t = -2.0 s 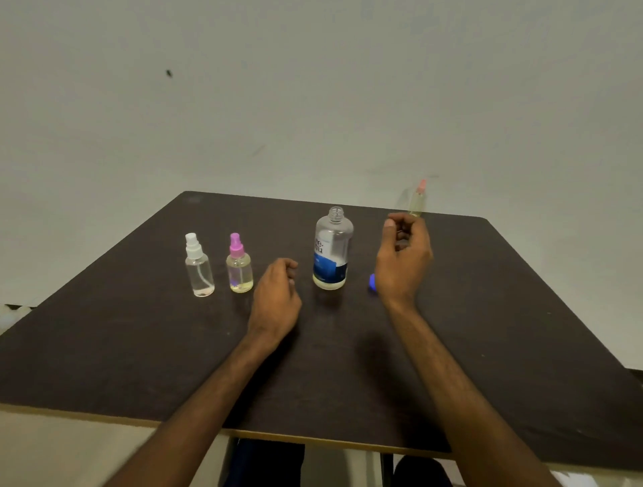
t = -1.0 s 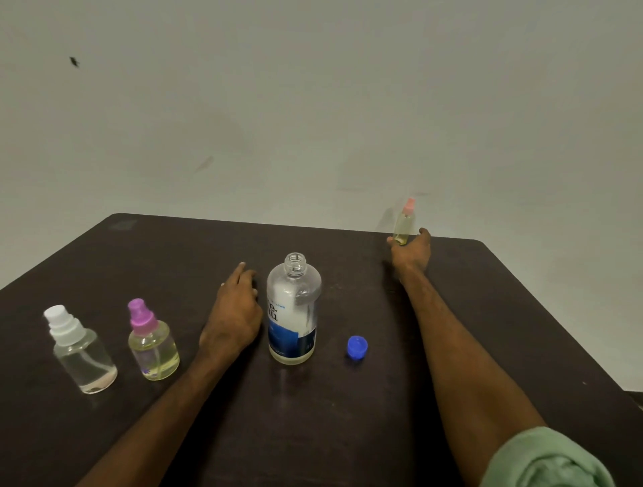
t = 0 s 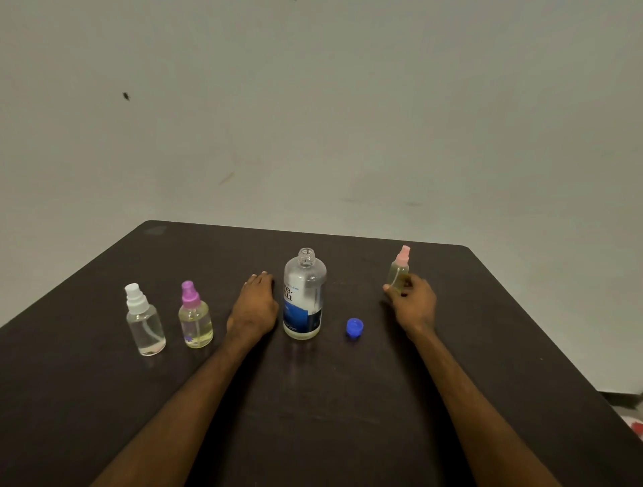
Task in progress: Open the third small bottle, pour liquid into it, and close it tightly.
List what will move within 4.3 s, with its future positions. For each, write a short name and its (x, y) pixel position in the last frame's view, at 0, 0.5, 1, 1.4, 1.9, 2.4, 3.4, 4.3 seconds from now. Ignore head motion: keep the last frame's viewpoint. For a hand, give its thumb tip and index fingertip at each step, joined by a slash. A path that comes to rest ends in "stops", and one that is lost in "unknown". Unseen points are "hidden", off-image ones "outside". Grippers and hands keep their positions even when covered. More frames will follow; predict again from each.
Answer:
small yellowish clear spray bottle: (397, 277) (398, 335) (255, 352) (239, 357) (248, 360) (248, 368) (243, 376) (241, 379)
peach spray nozzle with tube: (403, 256) (419, 311) (260, 319) (265, 327) (287, 341) (286, 351) (280, 357) (273, 356)
left hand: (266, 300)/(269, 279) (249, 348)/(253, 316) (257, 358)/(257, 334) (262, 363)/(243, 336) (260, 365)/(253, 334) (257, 365)/(258, 346) (262, 373)/(251, 365) (242, 353)/(249, 369)
right hand: (386, 288)/(398, 280) (381, 342)/(394, 322) (247, 381)/(261, 331) (267, 338)/(271, 318) (274, 338)/(275, 340) (276, 345)/(273, 353) (274, 348)/(268, 349) (272, 353)/(267, 336)

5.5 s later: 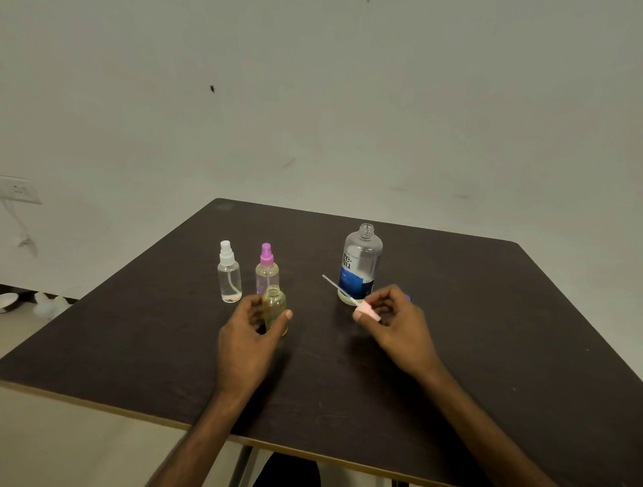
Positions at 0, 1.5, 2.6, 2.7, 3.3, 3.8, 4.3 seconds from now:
small yellowish clear spray bottle: (274, 309) (286, 310) stops
peach spray nozzle with tube: (366, 311) (343, 324) stops
large clear bottle with blue label: (359, 266) (347, 276) (338, 277) stops
left hand: (290, 313)/(272, 292) (301, 319)/(287, 294) stops
right hand: (356, 315)/(367, 302) (346, 300)/(347, 248) (351, 293)/(333, 247) (351, 293)/(332, 248) (355, 287)/(330, 246) stops

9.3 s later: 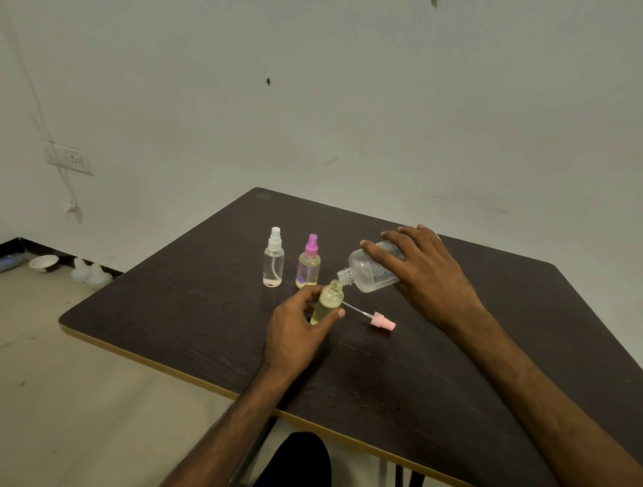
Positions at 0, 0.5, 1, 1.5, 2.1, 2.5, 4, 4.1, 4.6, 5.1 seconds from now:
peach spray nozzle with tube: (381, 321) (381, 321) (381, 321) (381, 321) (381, 321) (381, 321) (381, 321) (381, 321) (381, 321) (350, 332)
large clear bottle with blue label: (377, 266) (376, 266) (376, 266) (375, 265) (374, 264) (374, 263) (391, 275) (403, 276) (412, 278) (419, 276)
right hand: (401, 283)/(370, 239) (402, 284)/(371, 240) (403, 283)/(371, 239) (405, 279)/(368, 238) (405, 273)/(366, 237) (404, 271)/(365, 237) (375, 286)/(399, 252) (385, 283)/(412, 255) (398, 292)/(438, 266) (319, 363)/(321, 334)

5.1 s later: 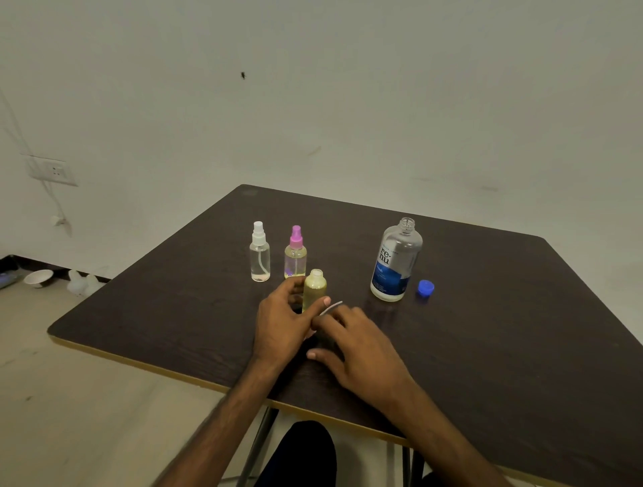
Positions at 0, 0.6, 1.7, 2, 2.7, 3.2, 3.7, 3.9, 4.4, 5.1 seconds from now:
small yellowish clear spray bottle: (314, 291) (302, 287) (306, 289) (310, 291) (315, 294) stops
peach spray nozzle with tube: (320, 315) (308, 326) (335, 301) (340, 257) (337, 213) (309, 257) (308, 266) stops
left hand: (328, 298)/(313, 277) (315, 293)/(302, 275) (320, 296)/(308, 274) (322, 297)/(309, 274) (328, 299)/(315, 276) stops
right hand: (308, 351)/(309, 323) (309, 338)/(302, 317) (334, 307)/(336, 295) (348, 267)/(349, 259) (346, 220)/(346, 204) (317, 264)/(316, 247) (313, 277)/(318, 262) (309, 278)/(320, 259) (304, 280)/(320, 265) (315, 278)/(316, 259)

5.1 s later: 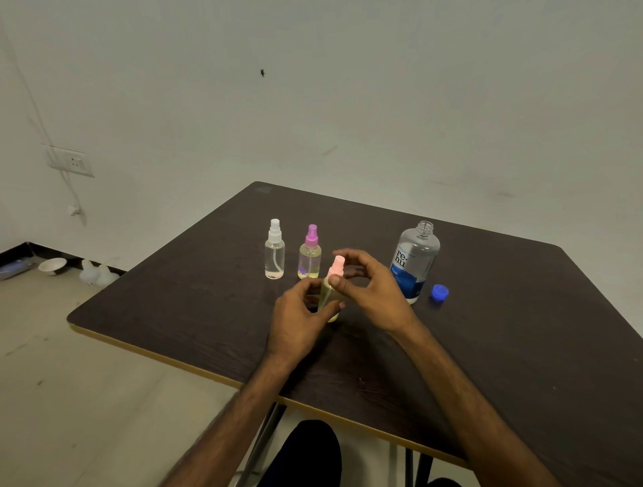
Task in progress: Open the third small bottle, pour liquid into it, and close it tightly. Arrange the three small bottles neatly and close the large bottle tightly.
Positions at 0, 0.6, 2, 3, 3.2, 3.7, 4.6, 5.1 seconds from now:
small yellowish clear spray bottle: (331, 297) (330, 297) (331, 299) (335, 296) (342, 289) (336, 284) (421, 240) (464, 217)
peach spray nozzle with tube: (337, 267) (335, 269) (336, 270) (339, 269) (346, 259) (340, 255) (443, 205) (484, 189)
small spray bottle with white cap: (274, 252) (274, 252) (274, 252) (274, 252) (274, 252) (277, 253) (357, 260) (368, 253)
left hand: (344, 303)/(331, 280) (344, 303)/(330, 279) (343, 304)/(330, 282) (341, 303)/(335, 275) (326, 296)/(311, 257) (285, 266)/(275, 245) (365, 271)/(355, 254) (371, 204)/(360, 173)
right hand: (331, 278)/(332, 259) (332, 275)/(333, 264) (328, 278)/(330, 269) (330, 292)/(337, 268) (336, 283)/(344, 261) (328, 286)/(339, 260) (421, 235)/(434, 210) (462, 214)/(482, 196)

